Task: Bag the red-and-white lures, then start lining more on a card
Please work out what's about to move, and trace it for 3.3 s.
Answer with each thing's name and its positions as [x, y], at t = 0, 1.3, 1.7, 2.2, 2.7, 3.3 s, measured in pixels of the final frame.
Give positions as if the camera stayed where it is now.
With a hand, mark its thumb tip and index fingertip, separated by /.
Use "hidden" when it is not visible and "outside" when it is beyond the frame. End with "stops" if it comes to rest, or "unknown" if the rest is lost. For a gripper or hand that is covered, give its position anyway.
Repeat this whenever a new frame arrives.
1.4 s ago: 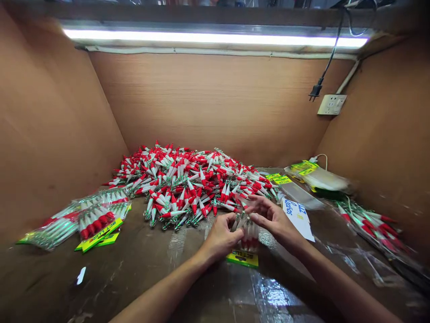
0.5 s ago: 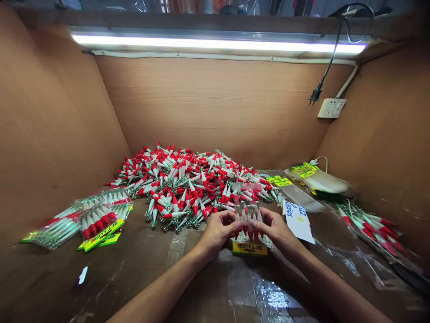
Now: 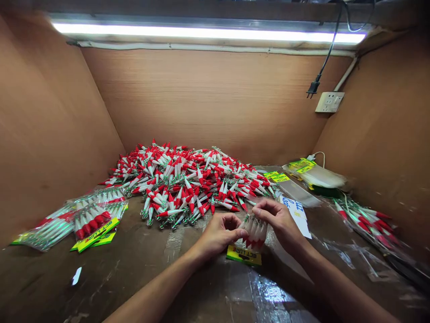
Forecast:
clear bag of lures with yellow header: [250, 239] [241, 252] [237, 238] [236, 236] [245, 235] [245, 239]
left hand: [248, 232]/[240, 231] [235, 212]/[235, 218] [242, 224]/[239, 215] [248, 232]/[241, 217] [251, 241]/[247, 225] [246, 224]/[244, 216]
right hand: [257, 209]/[258, 215] [249, 213]/[245, 216] [245, 223]/[246, 224] [247, 219]/[249, 224] [258, 206]/[260, 215] [254, 210]/[256, 216]

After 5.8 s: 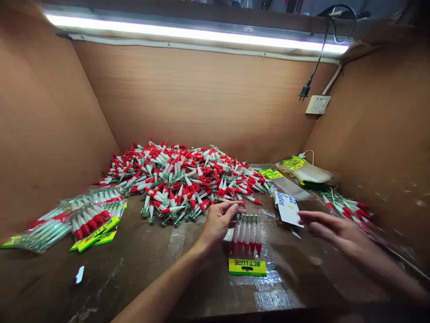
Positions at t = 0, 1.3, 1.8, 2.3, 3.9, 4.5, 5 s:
clear bag of lures with yellow header: [247, 242] [243, 248] [243, 250] [238, 259] hidden [70, 201] [70, 201]
folded white card with blue lettering: [289, 209] [289, 209] [289, 209] [289, 209] [289, 209] [286, 205] [245, 227]
left hand: [241, 204]/[242, 203] [243, 234]/[242, 212] [241, 234]/[240, 214] [240, 246]/[239, 235] unknown
right hand: [296, 225]/[287, 215] [247, 219]/[242, 218] [250, 227]/[245, 230] [257, 244]/[248, 241] [268, 222]/[259, 227] [296, 216]/[286, 199] [255, 202]/[253, 205]

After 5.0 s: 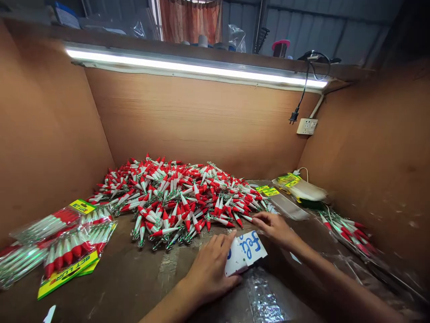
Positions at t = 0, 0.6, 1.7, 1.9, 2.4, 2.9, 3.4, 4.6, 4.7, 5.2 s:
folded white card with blue lettering: [245, 252] [242, 261] [243, 256] [243, 259] [244, 262] [245, 264] [245, 261] [244, 254] stops
red-and-white lure: [250, 219] [249, 223] [252, 269] stops
red-and-white lure: hidden hidden hidden hidden hidden [260, 211] [262, 219] [253, 257] stops
red-and-white lure: hidden hidden hidden hidden hidden hidden hidden hidden [271, 228] [265, 215]
left hand: [238, 282]/[238, 232] [235, 291]/[237, 238] [233, 279]/[235, 235] [232, 281]/[236, 237] [233, 288]/[235, 238] [233, 288]/[238, 239] [234, 283]/[238, 239] [232, 275]/[236, 227] stops
right hand: [255, 223]/[252, 227] [255, 223]/[252, 230] [254, 239]/[247, 242] [242, 219]/[238, 220] [222, 209]/[221, 211] [262, 209]/[261, 206] [269, 215]/[264, 213] [264, 229]/[268, 230] [269, 225]/[278, 228] [275, 220]/[271, 219]

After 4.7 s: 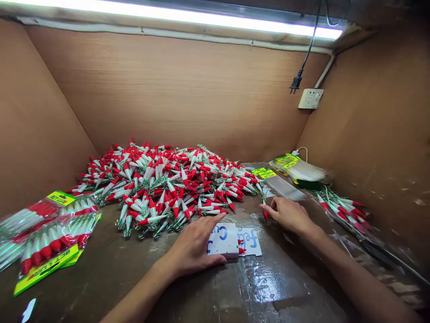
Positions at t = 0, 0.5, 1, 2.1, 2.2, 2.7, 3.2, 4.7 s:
red-and-white lure: [265, 211] [257, 200] [244, 225] [241, 245] stops
red-and-white lure: [212, 212] [212, 212] [212, 212] [211, 216] [210, 215] [250, 202] [260, 204] [250, 220]
left hand: [222, 261]/[226, 214] [223, 262]/[225, 214] [223, 260]/[225, 213] [226, 270]/[230, 229] [225, 269]/[230, 229] [224, 269]/[230, 227] [224, 268]/[231, 228] [222, 257]/[227, 246]
right hand: [262, 208]/[272, 210] [267, 205]/[263, 204] [255, 222]/[249, 222] [223, 214]/[222, 214] [224, 213]/[222, 212] [260, 206]/[252, 209] [268, 207]/[260, 208] [262, 223]/[261, 223]

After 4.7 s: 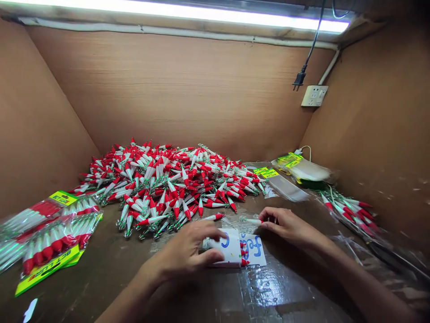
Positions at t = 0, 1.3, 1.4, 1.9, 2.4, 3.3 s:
folded white card with blue lettering: [236, 249] [235, 254] [234, 253] [239, 260] [242, 270] [243, 255]
red-and-white lure: [253, 222] hidden hidden [247, 255] stops
red-and-white lure: [212, 218] [212, 218] [212, 218] [212, 218] [208, 220] [246, 237]
left hand: [223, 260]/[228, 248] [230, 283]/[234, 232] [230, 283]/[234, 232] [230, 285]/[234, 235] [233, 293]/[237, 243] [232, 283]/[234, 235]
right hand: [265, 225]/[263, 225] [248, 260]/[248, 262] [247, 264]/[248, 262] [278, 210]/[270, 200] [219, 216]/[216, 216] [254, 237]/[253, 240]

